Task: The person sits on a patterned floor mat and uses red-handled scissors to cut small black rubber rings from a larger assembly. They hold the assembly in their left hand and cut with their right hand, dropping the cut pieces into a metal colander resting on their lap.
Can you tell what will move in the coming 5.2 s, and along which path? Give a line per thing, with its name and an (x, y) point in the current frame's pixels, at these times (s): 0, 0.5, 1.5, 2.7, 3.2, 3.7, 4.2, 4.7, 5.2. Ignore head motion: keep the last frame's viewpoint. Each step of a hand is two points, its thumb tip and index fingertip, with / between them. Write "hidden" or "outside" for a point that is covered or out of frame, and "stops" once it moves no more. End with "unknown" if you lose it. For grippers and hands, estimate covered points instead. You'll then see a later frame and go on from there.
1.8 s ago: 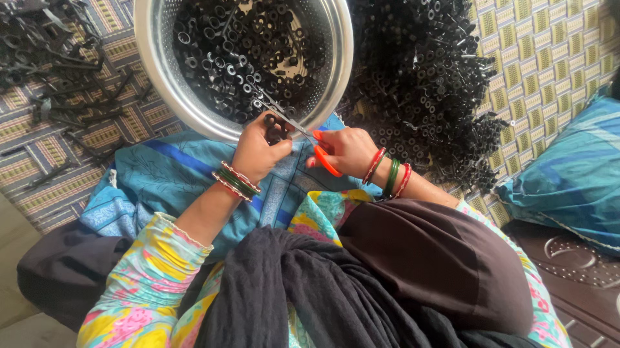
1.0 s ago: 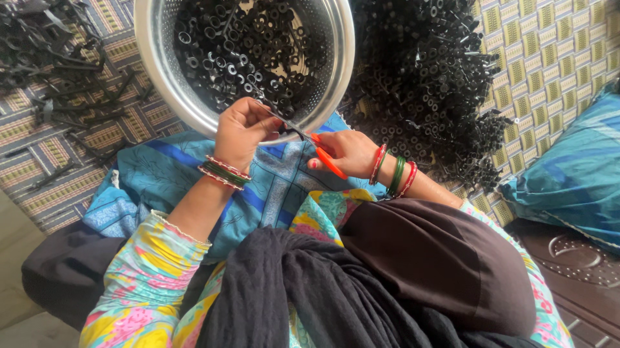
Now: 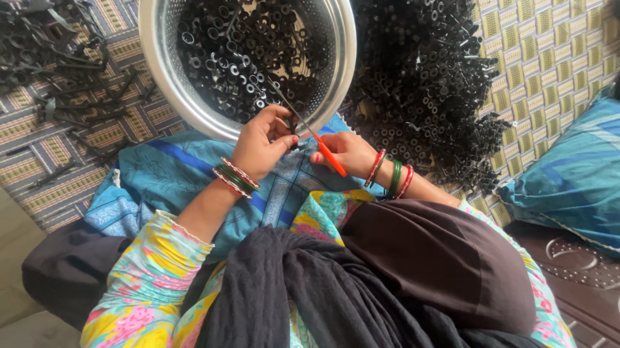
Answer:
black rubber ring strip: hidden hidden (248, 108) (277, 132) (266, 115) (280, 131) (278, 128) (285, 130) (191, 77)
left hand: (295, 139)/(292, 120) (171, 26)/(179, 21) (259, 113)/(256, 106) (293, 145)/(288, 130) (270, 126)/(268, 115) (279, 127)/(272, 122) (276, 126)/(270, 122) (284, 133)/(279, 128) (174, 71)/(181, 76)
right hand: (310, 158)/(328, 161) (314, 148)/(323, 159) (310, 160)/(323, 143) (310, 162)/(319, 145) (312, 153)/(331, 155) (308, 168)/(325, 155) (308, 168)/(323, 157) (310, 163)/(326, 157) (312, 155)/(330, 156)

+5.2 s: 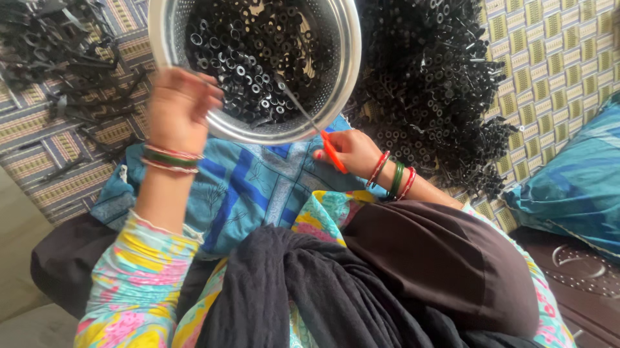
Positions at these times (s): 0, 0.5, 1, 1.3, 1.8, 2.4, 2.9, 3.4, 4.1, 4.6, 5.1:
red-handled scissors: (316, 128) (327, 114) (320, 122) (312, 131) (306, 131) (309, 136) (309, 135) (311, 134) (314, 139) (312, 134) (312, 139)
black rubber ring strip: hidden hidden (245, 79) (247, 95) (264, 117) (273, 128) (271, 133) (270, 109) (294, 131) (296, 138) (291, 139)
left hand: (182, 70)/(189, 76) (278, 25)/(294, 7) (248, 76)/(244, 72) (250, 107)/(247, 101) (286, 125)/(276, 112) (292, 136)/(283, 124) (287, 138)/(291, 126) (273, 117)/(267, 110) (291, 133)/(288, 122) (293, 137)/(290, 124) (288, 142)/(288, 129)
right hand: (315, 156)/(334, 157) (322, 142)/(327, 149) (319, 152)/(323, 147) (315, 161)/(332, 148) (308, 162)/(325, 144) (309, 163)/(330, 152) (311, 164)/(331, 156) (314, 164)/(331, 156) (315, 164)/(331, 159) (316, 161)/(326, 163) (313, 168)/(330, 159)

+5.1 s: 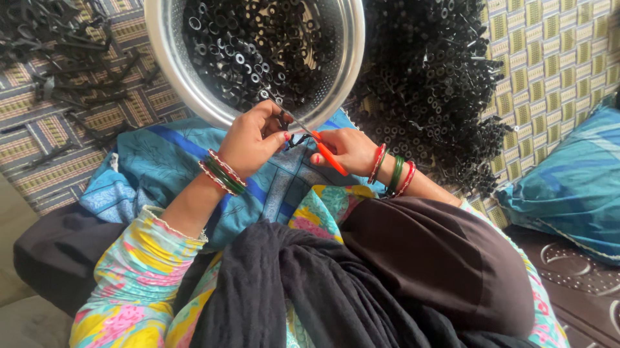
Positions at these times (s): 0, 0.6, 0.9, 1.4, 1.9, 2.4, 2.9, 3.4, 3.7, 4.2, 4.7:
red-handled scissors: (310, 132) (306, 126) (305, 123) (339, 92) (356, 90) (324, 41) (303, 94) (298, 111) (325, 116) (316, 106) (308, 98)
black rubber ring strip: (290, 131) (291, 134) (277, 121) hidden hidden hidden hidden hidden hidden hidden hidden
black rubber ring strip: hidden hidden hidden hidden (272, 48) (284, 92) (247, 88) (249, 98) (278, 101) (281, 94) (281, 94)
left hand: (286, 134)/(286, 121) (290, 135)/(289, 120) (279, 126)/(282, 111) (243, 52)/(243, 40) (284, 43)/(274, 33) (304, 98)/(294, 74) (270, 77)/(267, 68) (282, 87)/(271, 75) (314, 92)/(310, 71) (308, 100)/(302, 75) (296, 109)/(296, 91)
right hand: (311, 162)/(328, 153) (309, 153)/(316, 149) (305, 150)/(323, 152) (324, 120)/(319, 122) (327, 119)/(327, 115) (277, 64)/(282, 54) (287, 114)/(295, 120) (291, 138)/(299, 120) (314, 132)/(325, 136) (306, 136)/(327, 124) (305, 128)/(325, 117)

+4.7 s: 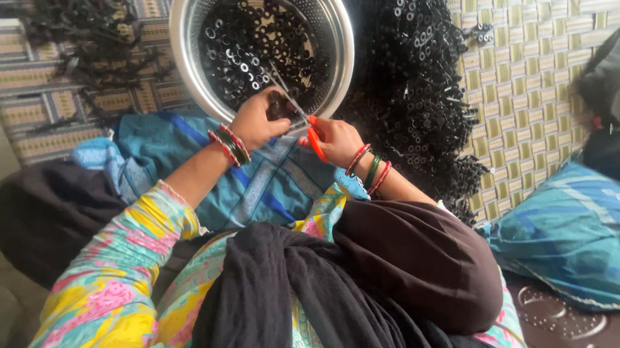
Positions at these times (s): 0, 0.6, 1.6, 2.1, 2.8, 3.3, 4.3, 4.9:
red-handled scissors: (303, 116) (309, 121) (299, 132) (298, 132) (308, 123) (324, 120) (310, 129) (299, 137)
black rubber ring strip: (278, 106) (267, 98) (283, 128) (288, 136) hidden hidden hidden hidden
black rubber ring strip: hidden hidden hidden hidden hidden (301, 71) (260, 99) (260, 110)
left hand: (290, 121)/(293, 106) (274, 105)/(273, 92) (280, 118)/(277, 111) (285, 130)/(282, 111) (285, 43)/(292, 39) (302, 67)/(304, 60) (272, 109)/(270, 102) (278, 120)/(274, 109)
right hand: (297, 141)/(316, 135) (304, 145)/(319, 155) (298, 156)/(312, 159) (295, 153)/(308, 158) (297, 137)/(303, 153) (304, 146)/(304, 150) (306, 150)/(318, 139) (300, 158)/(313, 152)

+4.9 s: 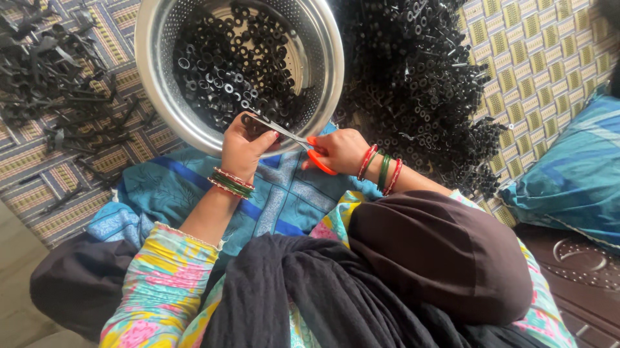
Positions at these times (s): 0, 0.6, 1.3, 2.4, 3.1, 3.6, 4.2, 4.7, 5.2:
red-handled scissors: (300, 141) (303, 138) (308, 129) (301, 139) (302, 130) (303, 126) (309, 116) (304, 132) (304, 134)
black rubber ring strip: (255, 127) (264, 134) (262, 117) (283, 136) hidden hidden hidden hidden hidden
black rubber ring strip: hidden hidden hidden hidden hidden hidden (245, 83) (261, 119) (276, 128)
left hand: (276, 131)/(269, 122) (285, 143)/(280, 126) (265, 123)/(266, 115) (283, 139)/(277, 126) (87, 96)/(121, 72) (280, 67)/(292, 65) (255, 86)/(249, 71) (278, 121)/(273, 110) (293, 136)/(285, 120)
right hand: (306, 162)/(318, 152) (307, 165)/(313, 147) (309, 156)/(325, 150) (305, 168)/(320, 159) (303, 155)/(319, 162) (300, 151)/(310, 161) (303, 139)/(313, 148) (308, 159)/(326, 145) (309, 163)/(326, 151)

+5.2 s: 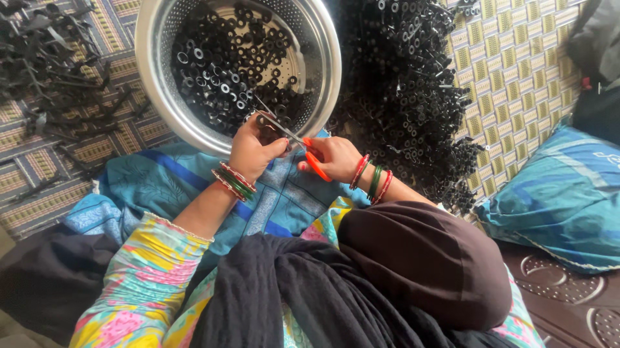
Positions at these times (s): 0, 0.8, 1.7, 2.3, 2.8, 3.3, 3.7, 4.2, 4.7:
red-handled scissors: (295, 139) (299, 137) (298, 142) (296, 138) (293, 137) (309, 126) (310, 125) (316, 112) (293, 141)
black rubber ring strip: (268, 130) (256, 129) (275, 129) (280, 135) hidden hidden hidden hidden hidden
black rubber ring strip: hidden hidden hidden hidden hidden hidden (229, 70) (243, 112) (253, 126)
left hand: (286, 140)/(279, 123) (272, 127)/(273, 121) (278, 131)/(274, 120) (285, 142)/(282, 122) (83, 33)/(115, 25) (285, 61)/(278, 19) (244, 57)/(239, 52) (261, 110)/(263, 101) (272, 129)/(266, 119)
right hand: (299, 168)/(317, 157) (298, 164)/(315, 163) (302, 167)/(308, 165) (298, 164)/(296, 159) (286, 154)/(291, 162) (301, 141)/(308, 159) (299, 141)/(308, 159) (316, 144)/(328, 129) (298, 163)/(312, 154)

